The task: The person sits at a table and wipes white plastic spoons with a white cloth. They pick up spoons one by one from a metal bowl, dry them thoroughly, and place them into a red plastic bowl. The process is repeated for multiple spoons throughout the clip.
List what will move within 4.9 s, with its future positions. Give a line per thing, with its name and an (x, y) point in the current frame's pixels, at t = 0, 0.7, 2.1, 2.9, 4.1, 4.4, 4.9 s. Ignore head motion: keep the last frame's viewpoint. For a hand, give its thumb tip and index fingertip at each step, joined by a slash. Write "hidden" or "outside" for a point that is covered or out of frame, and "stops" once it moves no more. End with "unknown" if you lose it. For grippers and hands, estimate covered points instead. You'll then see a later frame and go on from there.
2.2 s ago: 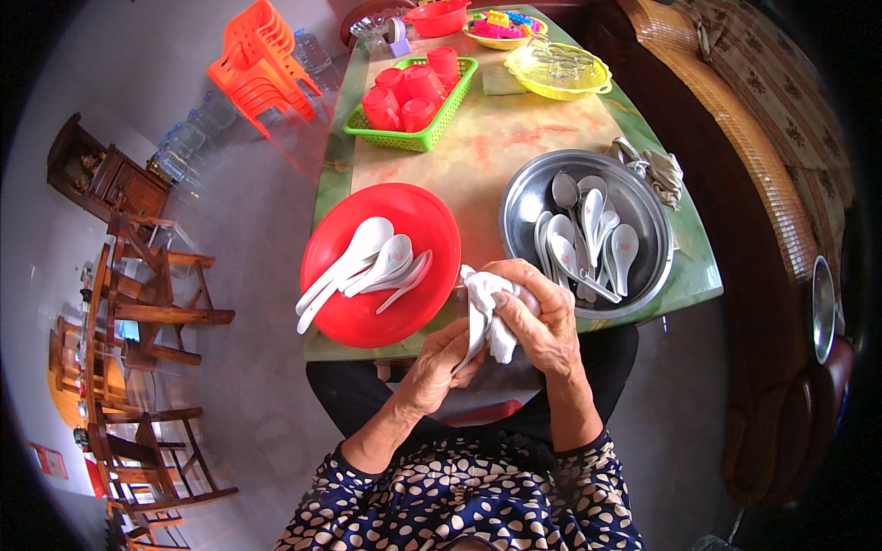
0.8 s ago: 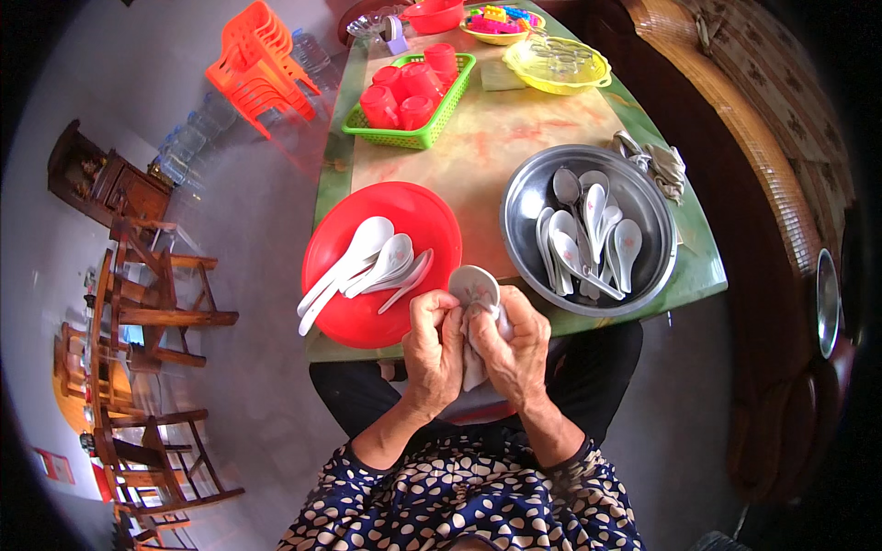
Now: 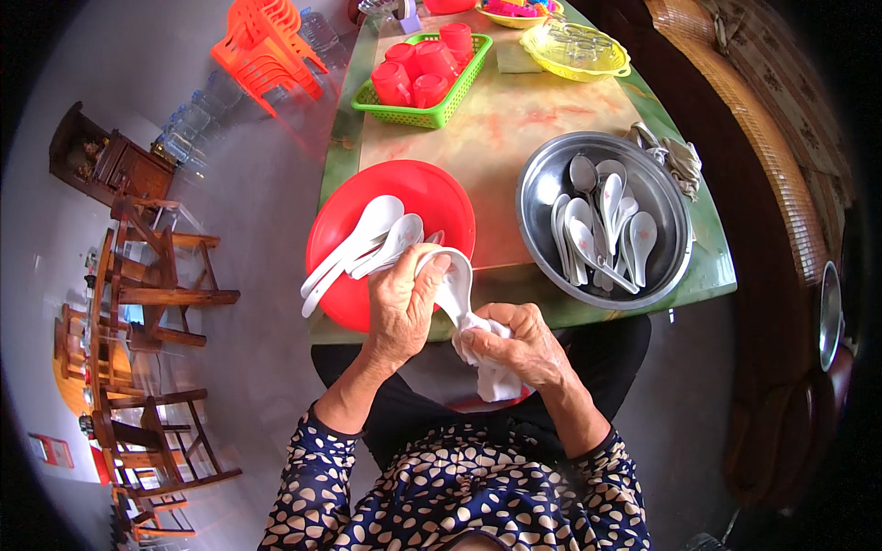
white cloth: (492, 361) (475, 365) (477, 292) (456, 315) (463, 289) (471, 289) (474, 284)
white plastic spoon: (453, 289) (456, 293) (466, 318) (469, 316) (400, 248) (391, 246) (391, 240)
left hand: (446, 260)/(442, 251) (454, 267)/(451, 262) (467, 335)/(465, 355) (463, 352)/(459, 366) (399, 260)/(385, 280) (391, 259)/(372, 253) (377, 265)/(361, 241)
right hand: (469, 335)/(464, 341) (463, 333)/(457, 344) (476, 301)/(477, 283) (466, 330)/(467, 311) (491, 291)/(500, 277) (495, 296)/(502, 280) (473, 289)/(479, 250)

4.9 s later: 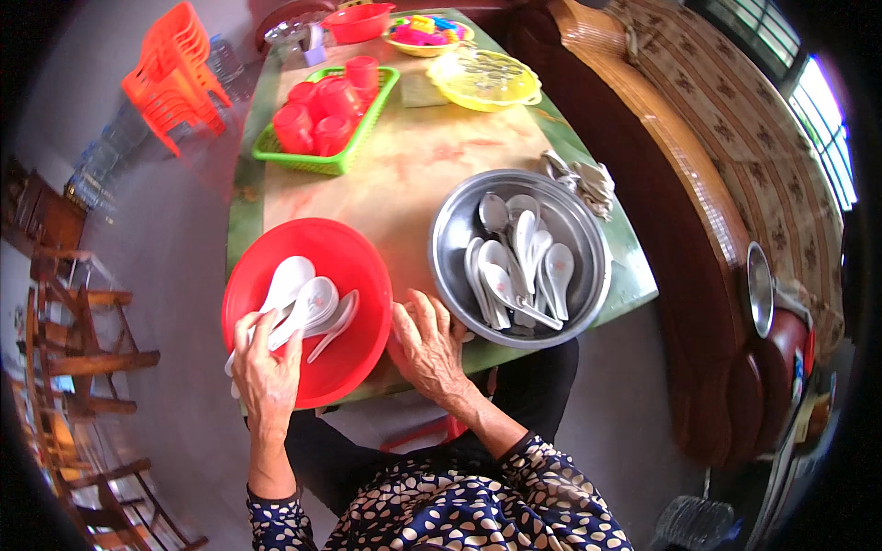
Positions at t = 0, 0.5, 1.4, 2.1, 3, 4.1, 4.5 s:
white cloth: (397, 344) (435, 318) (435, 318) (435, 318) (392, 336) (454, 325) (426, 380)
white plastic spoon: (525, 244) (525, 244) (525, 244) (494, 244) (381, 299) (424, 337) (421, 334)
left hand: (296, 336)/(276, 313) (459, 336)/(460, 327) (529, 307)/(533, 310) (489, 269)/(469, 286) (373, 335)/(381, 363) (424, 377)/(428, 402) (416, 384)/(422, 407)
right hand: (394, 343)/(395, 305) (541, 315)/(551, 304) (549, 303)/(558, 289) (508, 362)/(520, 343) (403, 351)/(407, 314) (446, 335)/(444, 313) (429, 384)/(418, 362)

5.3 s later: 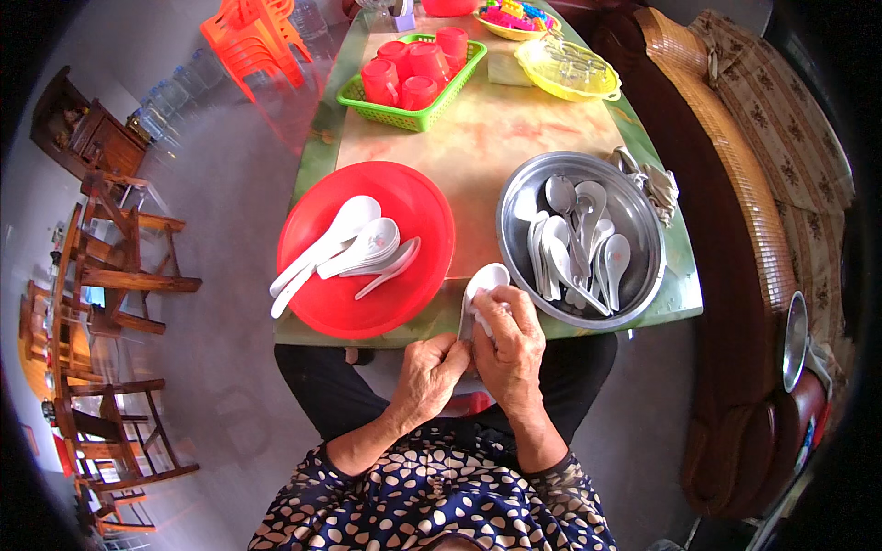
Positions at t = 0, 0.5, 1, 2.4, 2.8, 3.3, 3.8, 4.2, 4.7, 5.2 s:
white cloth: (485, 314) (487, 290) (464, 330) (486, 318) (472, 316) (477, 328) (448, 324) (471, 321) (446, 328) (482, 313)
white plastic spoon: (478, 293) (472, 306) (471, 293) (462, 308) (454, 298) (455, 326) (442, 298) (458, 330) (440, 298) (454, 312)
left hand: (467, 343)/(465, 363) (465, 344)/(465, 370) (456, 339)/(459, 361) (462, 320)/(476, 339) (451, 317)/(465, 341) (453, 330)/(473, 345) (441, 319)/(458, 306) (456, 332)/(476, 319) (441, 320)/(459, 312) (445, 324)/(453, 330)
right hand: (484, 324)/(479, 296) (490, 310)/(486, 285) (469, 346)/(461, 325) (474, 332)/(481, 308) (465, 340)/(461, 310) (472, 320)/(459, 289) (452, 345)/(452, 312) (474, 308)/(455, 282) (448, 350)/(441, 319) (475, 304)/(470, 274)

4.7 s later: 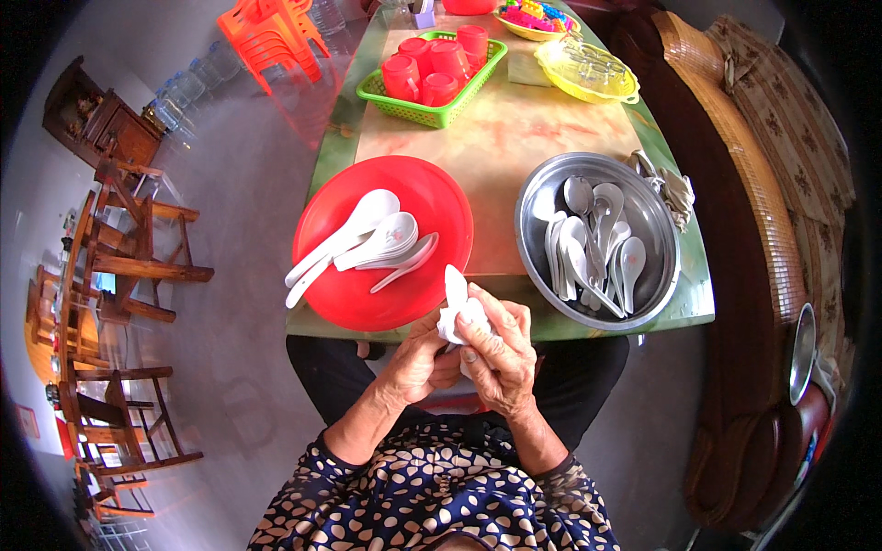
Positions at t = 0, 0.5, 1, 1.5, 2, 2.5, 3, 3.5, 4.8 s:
white cloth: (464, 322) (498, 309) (473, 313) (470, 321) (466, 292) (466, 349) (459, 316) (452, 341) (450, 346)
white plastic spoon: (456, 293) (470, 309) (461, 291) (467, 292) (461, 282) (459, 287) (446, 281) stops
left hand: (456, 316)/(474, 309) (461, 320)/(468, 326) (441, 313)/(452, 322) (450, 327)/(463, 326) (438, 302)/(465, 309) (436, 294)/(468, 289) (419, 290)/(454, 272) (421, 293)/(456, 274) (427, 302)/(466, 287)
right hand: (463, 346)/(457, 314) (492, 301)/(487, 271) (471, 331)/(467, 304) (472, 342)/(464, 311) (473, 319)/(465, 287) (448, 365)/(439, 343) (454, 334)/(454, 305) (455, 357)/(445, 330) (460, 353)/(447, 331)

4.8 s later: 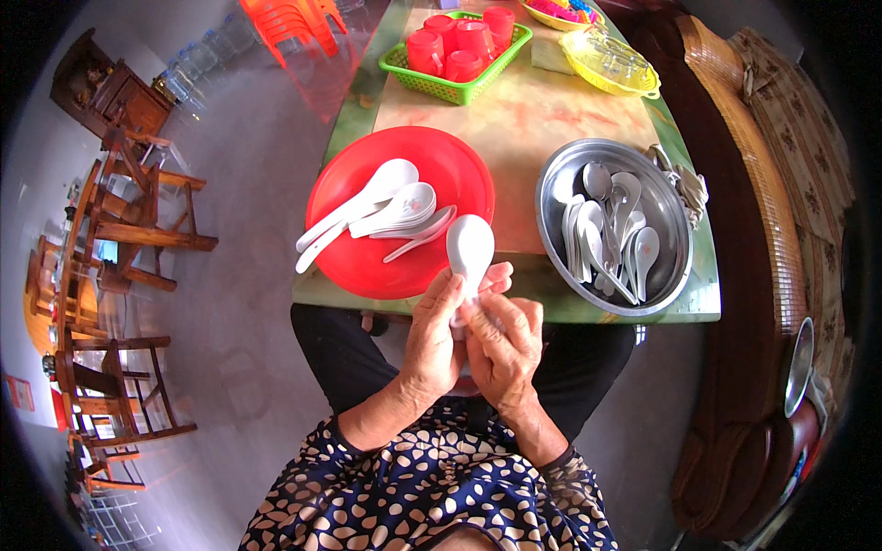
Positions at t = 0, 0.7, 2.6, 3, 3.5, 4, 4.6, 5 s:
white cloth: (466, 320) (505, 294) (482, 291) (481, 329) (500, 322) (479, 303) (478, 325) (479, 345)
white plastic spoon: (470, 255) (496, 267) (468, 277) (471, 276) (485, 282) (450, 268) (450, 274) (444, 275)
left hand: (447, 272)/(486, 261) (485, 305)/(499, 283) (446, 281)/(474, 270) (443, 281)/(472, 278) (475, 291)/(479, 287) (450, 243)/(452, 254) (449, 246)/(450, 251) (442, 245)/(445, 248)
right hand: (475, 328)/(465, 303) (500, 309)/(489, 283) (473, 290)/(471, 271) (469, 318)/(469, 297) (477, 318)/(477, 305) (465, 319)/(463, 300) (467, 311)/(478, 293) (460, 321)/(452, 320)

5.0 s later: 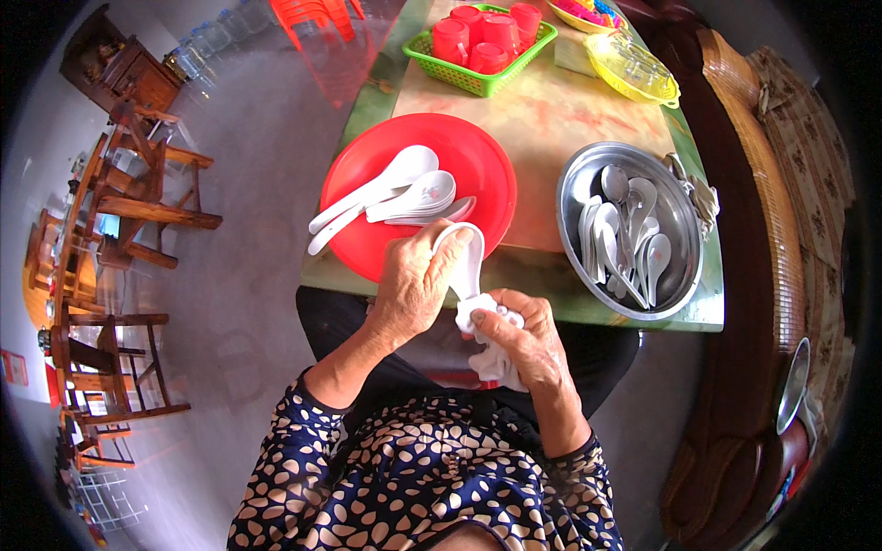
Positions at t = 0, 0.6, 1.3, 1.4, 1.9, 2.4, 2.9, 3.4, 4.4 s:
white cloth: (493, 339) (494, 329) (508, 338) (499, 323) (498, 360) (486, 336) (491, 292) (489, 335) (528, 337)
white plastic spoon: (464, 266) (478, 277) (475, 284) (480, 282) (470, 280) (466, 279) (472, 304) (466, 280) (464, 294)
left hand: (465, 235)/(466, 239) (480, 255)/(486, 256) (476, 248)/(474, 251) (480, 255)/(480, 253) (476, 248)/(472, 255) (472, 255)/(471, 254) (477, 264)/(484, 253) (465, 254)/(472, 252) (455, 266)/(473, 262)
right hand: (477, 314)/(467, 312) (482, 298)/(472, 298) (500, 314)/(485, 316) (493, 296)/(479, 300) (481, 339)/(474, 345) (470, 311)/(465, 313) (481, 289)/(487, 286) (473, 310)/(470, 315) (514, 326)/(516, 310)

